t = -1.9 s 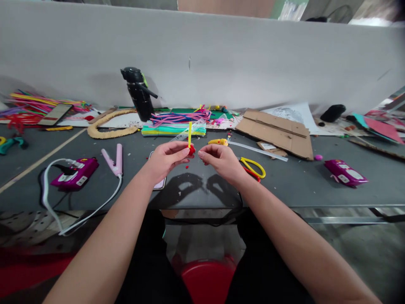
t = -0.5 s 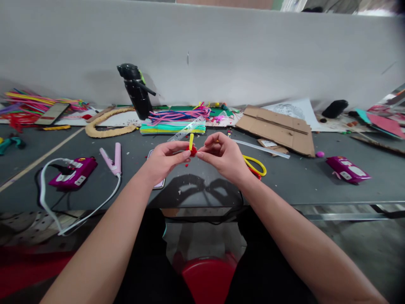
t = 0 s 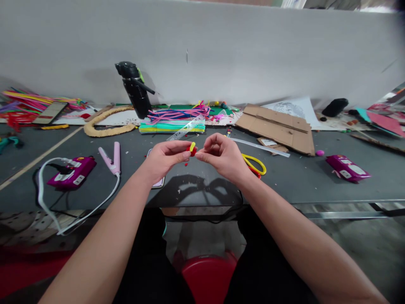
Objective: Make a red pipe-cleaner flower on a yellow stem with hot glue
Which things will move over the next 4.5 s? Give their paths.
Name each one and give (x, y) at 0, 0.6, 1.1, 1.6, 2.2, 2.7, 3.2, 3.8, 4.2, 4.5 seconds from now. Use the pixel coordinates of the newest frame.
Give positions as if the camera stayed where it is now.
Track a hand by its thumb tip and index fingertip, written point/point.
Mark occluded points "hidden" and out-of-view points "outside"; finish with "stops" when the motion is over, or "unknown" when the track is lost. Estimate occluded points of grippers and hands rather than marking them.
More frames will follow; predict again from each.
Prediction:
red pipe-cleaner flower on yellow stem: (192, 149) (196, 148) (196, 148) (196, 148) (194, 144) (196, 141) (200, 148) (197, 149) (195, 146) (181, 137)
left hand: (192, 155)/(193, 145) (192, 155)/(192, 146) (192, 154)/(193, 146) (192, 155)/(191, 147) (191, 152)/(190, 145) (191, 156)/(192, 145) (193, 160)/(193, 147) (193, 161)/(191, 142) (187, 153)/(186, 143) (177, 146)/(175, 135)
right hand: (194, 155)/(207, 148) (195, 154)/(209, 148) (196, 158)/(205, 150) (195, 151)/(199, 155) (201, 143)/(200, 146) (194, 153)/(194, 146) (199, 158)/(198, 150) (204, 147)/(204, 147) (203, 145)/(202, 138) (187, 165)/(184, 162)

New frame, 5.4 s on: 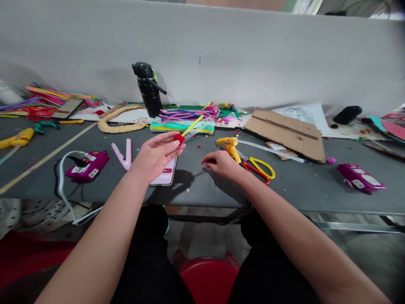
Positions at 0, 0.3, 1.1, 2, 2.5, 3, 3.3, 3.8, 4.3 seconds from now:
red pipe-cleaner flower on yellow stem: (184, 133) (184, 134) (188, 134) (203, 142) stops
left hand: (180, 144)/(178, 134) (175, 136)/(176, 134) (182, 140)/(181, 135) (200, 155)/(198, 144) stops
right hand: (206, 164)/(201, 165) (205, 164)/(205, 166) (203, 173)/(200, 175) (207, 143)/(207, 149) (204, 146)/(206, 151) (201, 150)/(206, 154) (201, 150)/(206, 155) (209, 141)/(214, 156) (204, 147)/(211, 156)

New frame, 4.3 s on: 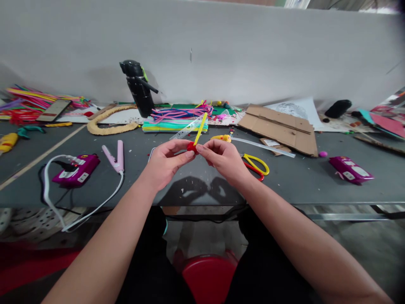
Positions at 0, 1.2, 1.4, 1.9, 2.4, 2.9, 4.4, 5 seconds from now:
red pipe-cleaner flower on yellow stem: (196, 142) (183, 130) (171, 126) (168, 128) (180, 134) (181, 134) (197, 140) (201, 143)
left hand: (194, 154)/(191, 144) (182, 144)/(181, 134) (172, 139)/(168, 129) (171, 141)/(168, 132) (185, 148)/(180, 136) (179, 139)/(180, 134) (193, 147)/(193, 140) (198, 149)/(197, 142)
right hand: (195, 146)/(203, 155) (207, 137)/(205, 141) (200, 145)/(196, 144) (194, 146)/(192, 145) (203, 160)/(200, 162) (202, 165)/(203, 166) (203, 141)/(205, 150) (201, 142)/(206, 152)

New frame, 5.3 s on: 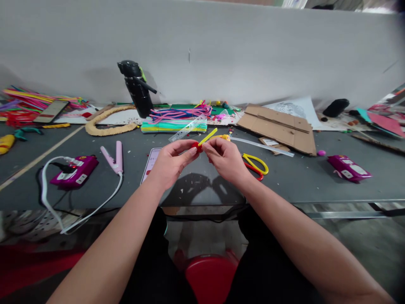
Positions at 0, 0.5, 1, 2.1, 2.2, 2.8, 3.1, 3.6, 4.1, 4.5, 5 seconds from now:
red pipe-cleaner flower on yellow stem: (201, 144) (202, 144) (199, 141) (201, 143) (201, 143) (199, 142) (196, 140) (199, 142) (198, 143) (159, 130) (138, 135)
left hand: (198, 150)/(196, 143) (200, 152)/(197, 144) (197, 148)/(196, 142) (199, 150)/(199, 144) (199, 151)/(200, 143) (198, 150)/(198, 144) (195, 149)/(195, 143) (197, 150)/(197, 144) (197, 151)/(198, 145) (157, 139)/(155, 132) (136, 144)/(136, 138)
right hand: (199, 143)/(207, 153) (198, 144)/(205, 154) (204, 139)/(208, 154) (203, 140)/(210, 152) (202, 142)/(209, 152) (201, 144)/(208, 154) (207, 139)/(206, 144) (203, 146)/(200, 146) (200, 149)/(199, 149) (195, 152)/(192, 150) (171, 147)/(169, 148)

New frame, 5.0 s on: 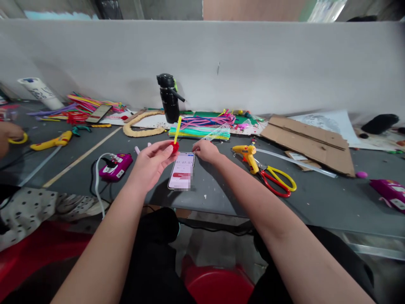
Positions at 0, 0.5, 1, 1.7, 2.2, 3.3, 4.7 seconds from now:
red pipe-cleaner flower on yellow stem: (176, 140) (175, 142) (221, 140) (231, 143) (230, 150) (245, 157) (247, 161)
left hand: (174, 148)/(173, 143) (173, 150)/(172, 146) (220, 147)/(217, 143) (229, 150)/(227, 146) (228, 155)/(226, 151) (241, 165)/(238, 156) (245, 167)/(241, 158)
right hand: (195, 152)/(193, 153) (210, 156)/(206, 154) (228, 175)/(225, 175) (224, 174)/(224, 176) (228, 177)/(226, 180) (250, 158)/(246, 164) (249, 163)/(246, 167)

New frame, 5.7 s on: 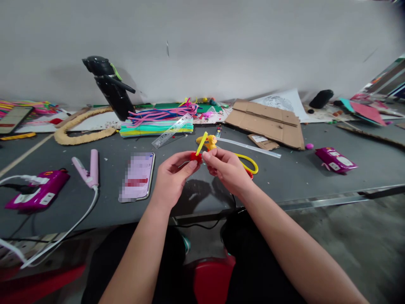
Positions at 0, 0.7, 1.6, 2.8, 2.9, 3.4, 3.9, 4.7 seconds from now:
red pipe-cleaner flower on yellow stem: (199, 152) (198, 152) (201, 155) (201, 157) (201, 157) (201, 157) (198, 150) (188, 158)
left hand: (197, 162)/(194, 154) (196, 163)/(196, 154) (193, 160)/(194, 156) (196, 160)/(196, 157) (196, 160)/(196, 157) (192, 160)/(192, 154) (180, 153)/(190, 151) (191, 165)/(192, 163)
right hand: (204, 153)/(208, 162) (206, 154)/(200, 152) (209, 156)/(205, 154) (202, 157)/(202, 159) (202, 158)/(202, 159) (207, 157)/(208, 158) (204, 158)/(204, 153) (186, 181)/(187, 172)

